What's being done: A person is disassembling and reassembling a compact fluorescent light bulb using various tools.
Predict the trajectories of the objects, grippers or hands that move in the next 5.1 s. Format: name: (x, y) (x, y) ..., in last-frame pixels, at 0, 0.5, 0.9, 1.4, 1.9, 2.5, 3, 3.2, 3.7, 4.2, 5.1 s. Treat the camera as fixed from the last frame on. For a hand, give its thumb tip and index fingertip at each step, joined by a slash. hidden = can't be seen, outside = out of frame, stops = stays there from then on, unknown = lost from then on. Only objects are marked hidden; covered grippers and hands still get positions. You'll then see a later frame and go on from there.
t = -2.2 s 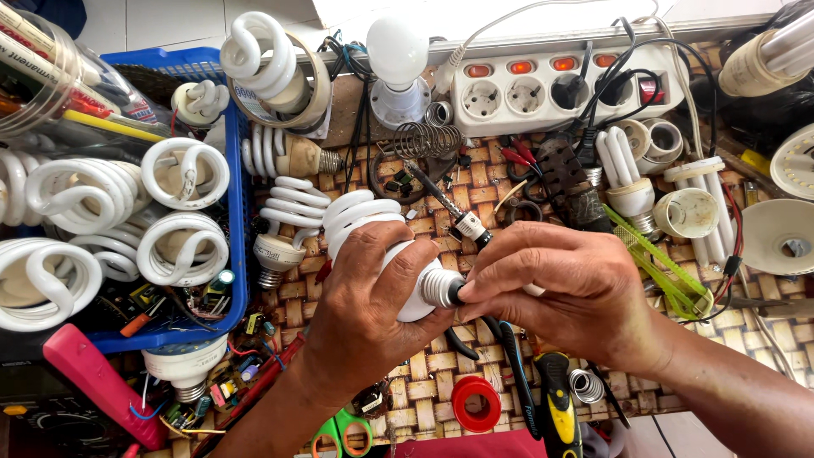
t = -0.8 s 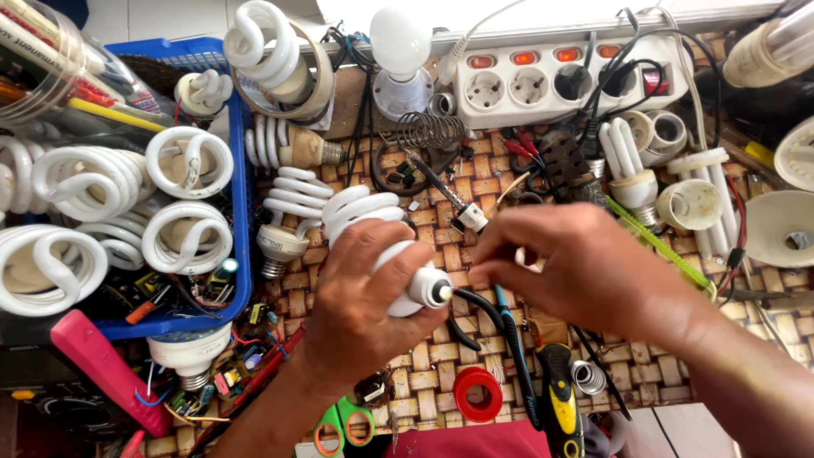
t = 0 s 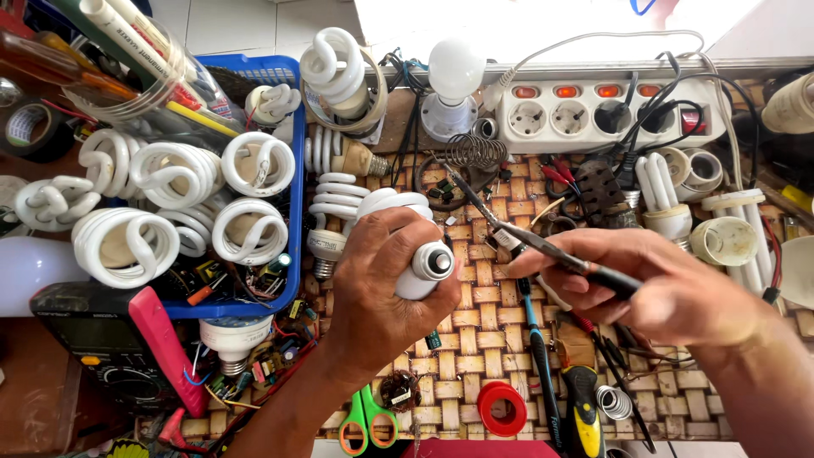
large white spiral CFL bulb body: (393, 219) (390, 219) (390, 220) (392, 216) (392, 218) (392, 226) (395, 215) (395, 210) (410, 255) (443, 289) (427, 287)
white bulb housing with screw base: (422, 267) (428, 273) (429, 272) (431, 269) (430, 263) (439, 273) (447, 254) (450, 250) (478, 221) (527, 215) (497, 221)
black-handled pliers: (562, 258) (489, 267) (485, 273) (487, 271) (500, 287) (513, 310) stops
left hand: (451, 260)/(437, 238) (460, 271)/(446, 234) (459, 269)/(445, 241) (458, 264)/(446, 239) (462, 259)/(443, 231) (479, 300)/(442, 229) (422, 291)/(395, 221) (426, 289)/(417, 223) (447, 304)/(438, 228) (469, 331)/(469, 234) (467, 327)/(443, 232)
right hand: (604, 295)/(515, 279) (500, 291)/(488, 242) (538, 299)/(546, 236) (530, 302)/(542, 237) (500, 313)/(500, 260) (463, 291)/(457, 250) (488, 248)/(483, 225) (494, 238)/(480, 224) (532, 199)/(505, 190) (584, 178)/(534, 163) (541, 187)/(511, 162)

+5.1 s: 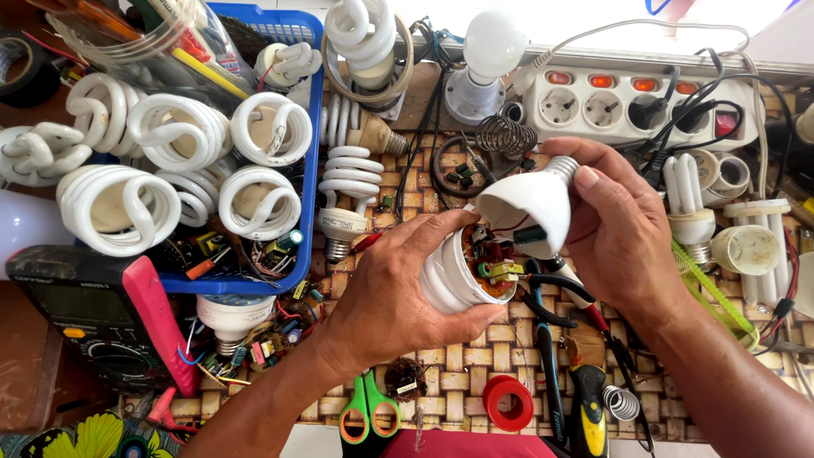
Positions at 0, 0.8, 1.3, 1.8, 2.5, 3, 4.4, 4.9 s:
large white spiral CFL bulb body: (458, 271) (457, 283) (459, 285) (460, 298) (457, 281) (459, 282) (469, 300) (457, 280)
white bulb housing with screw base: (532, 207) (515, 207) (507, 210) (503, 222) (501, 206) (498, 208) (516, 233) (522, 211)
left hand: (498, 316)/(479, 214) (505, 314)/(474, 232) (502, 315)/(482, 226) (498, 340)/(488, 243) (504, 313)/(483, 236) (495, 313)/(482, 234) (506, 341)/(490, 248) (495, 341)/(475, 230)
right hand: (585, 174)/(553, 145) (502, 289)/(508, 272) (493, 281)/(486, 270) (512, 296)/(488, 277) (504, 297)/(490, 279) (497, 291)/(492, 274) (510, 298)/(513, 273) (552, 193)/(528, 181)

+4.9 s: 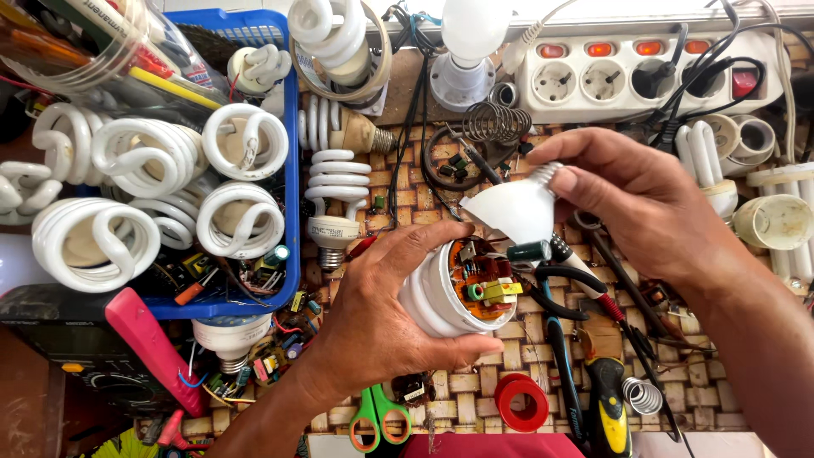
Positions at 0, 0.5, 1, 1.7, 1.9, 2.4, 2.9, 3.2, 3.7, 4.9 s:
large white spiral CFL bulb body: (450, 291) (444, 295) (438, 295) (428, 297) (430, 296) (430, 306) (432, 315) (433, 313) (441, 321) (442, 334)
white bulb housing with screw base: (518, 207) (517, 207) (526, 211) (527, 215) (528, 225) (489, 258) (489, 265) (488, 267) (489, 262) (479, 255)
left hand: (495, 353)/(465, 236) (490, 343)/(458, 230) (481, 329)/(465, 226) (473, 332)/(461, 225) (478, 328)/(458, 225) (483, 321)/(465, 231) (489, 332)/(478, 238) (489, 343)/(477, 239) (485, 334)/(479, 243) (469, 310)/(463, 236)
right hand: (548, 186)/(523, 174) (558, 167)/(529, 156) (563, 163)/(533, 155) (570, 163)/(541, 153) (582, 182)/(556, 153) (552, 231)/(533, 204) (543, 243)/(526, 203) (536, 255)/(515, 211) (534, 292)/(491, 242) (505, 327)/(482, 238)

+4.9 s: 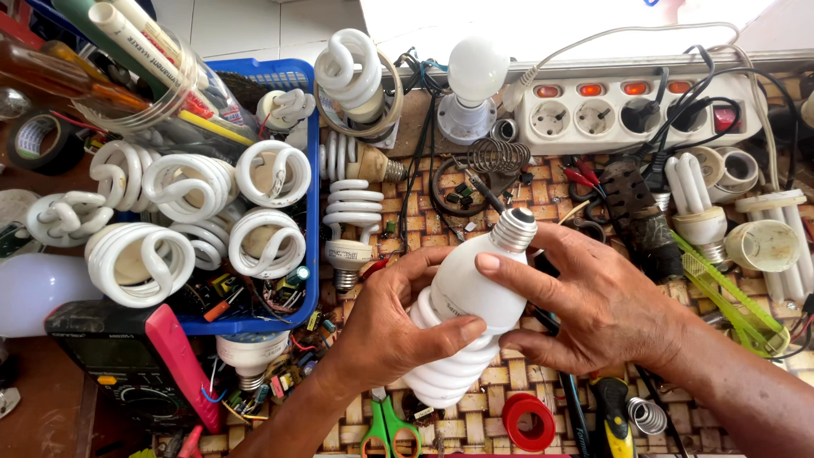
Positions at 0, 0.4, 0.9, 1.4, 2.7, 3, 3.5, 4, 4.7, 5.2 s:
large white spiral CFL bulb body: (450, 350) (456, 356) (466, 352) (483, 335) (478, 268) (475, 269) (488, 334) (496, 342) (510, 338) (497, 312)
white bulb housing with screw base: (483, 276) (490, 286) (499, 280) (515, 267) (522, 237) (521, 241) (522, 249) (530, 255) (533, 245) (534, 234)
left hand: (475, 327)/(468, 258) (482, 343)/(478, 270) (490, 346)/(477, 271) (540, 339)/(506, 250) (547, 295)/(490, 205) (546, 301)/(498, 211) (523, 302)/(529, 248) (516, 298)/(535, 253) (518, 293)/(513, 200) (533, 292)/(523, 182)
right hand: (509, 343)/(487, 260) (505, 352)/(486, 270) (516, 344)/(499, 259) (539, 341)/(520, 242) (567, 270)/(527, 223) (574, 280)/(531, 228) (559, 315)/(544, 232) (561, 329)/(537, 236) (568, 314)/(534, 221) (565, 293)/(543, 215)

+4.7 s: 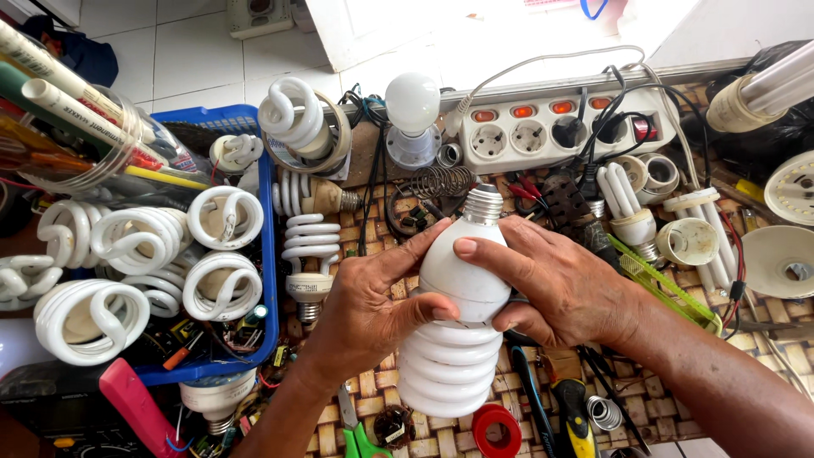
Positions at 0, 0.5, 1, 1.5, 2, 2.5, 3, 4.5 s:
large white spiral CFL bulb body: (449, 356) (435, 333) (415, 286) (419, 281) (424, 287) (426, 287) (427, 286) (427, 295)
white bulb housing with screw base: (466, 265) (463, 255) (459, 251) (453, 251) (456, 254) (461, 253) (464, 252) (458, 262)
left hand: (450, 313)/(445, 224) (463, 311)/(451, 207) (475, 315)/(427, 226) (481, 300)/(415, 230) (476, 296)/(416, 229) (478, 303)/(420, 230) (478, 304)/(422, 229) (481, 307)/(426, 226)
right hand: (504, 327)/(467, 242) (498, 307)/(471, 237) (493, 286)/(479, 256) (469, 289)/(461, 248) (474, 285)/(468, 251) (481, 285)/(471, 251) (483, 287)/(476, 251) (481, 290)/(470, 267)

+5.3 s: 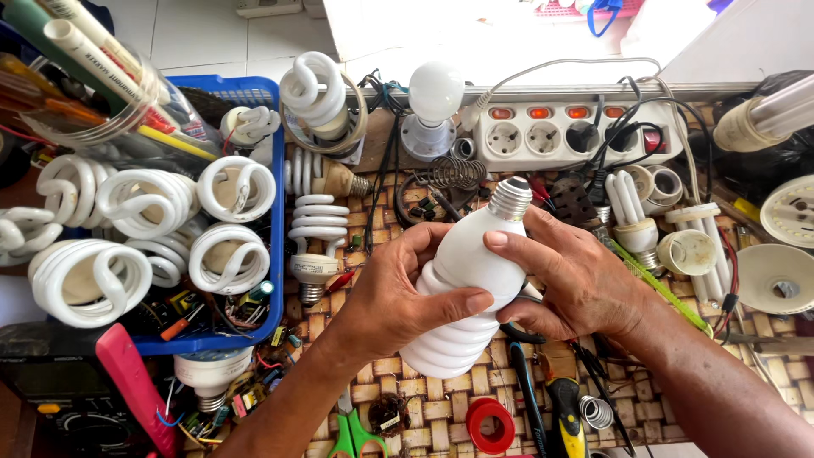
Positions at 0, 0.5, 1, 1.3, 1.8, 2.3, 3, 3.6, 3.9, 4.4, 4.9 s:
large white spiral CFL bulb body: (452, 324) (460, 344) (474, 360) (478, 366) (481, 360) (477, 364) (477, 342) (445, 287) (453, 289) (464, 326) (472, 353)
white bulb housing with screw base: (483, 253) (494, 268) (497, 278) (501, 278) (501, 268) (495, 269) (493, 259) (483, 244) (496, 244) (502, 247) (492, 258)
left hand: (483, 301)/(475, 240) (477, 307)/(493, 258) (473, 303)/(506, 275) (465, 295)/(501, 289) (461, 293)/(475, 228) (467, 299)/(475, 228) (479, 308)/(481, 214) (503, 290)/(439, 219) (507, 314)/(448, 202) (460, 275)/(463, 221) (464, 297)/(476, 234)
right hand: (509, 317)/(494, 236) (507, 342)/(486, 247) (520, 353)/(485, 252) (529, 346)/(488, 255) (531, 333)/(490, 241) (526, 331)/(484, 244) (524, 321)/(487, 243) (468, 310)/(496, 224) (506, 297)/(530, 224) (522, 299)/(509, 213) (517, 310)/(477, 240)

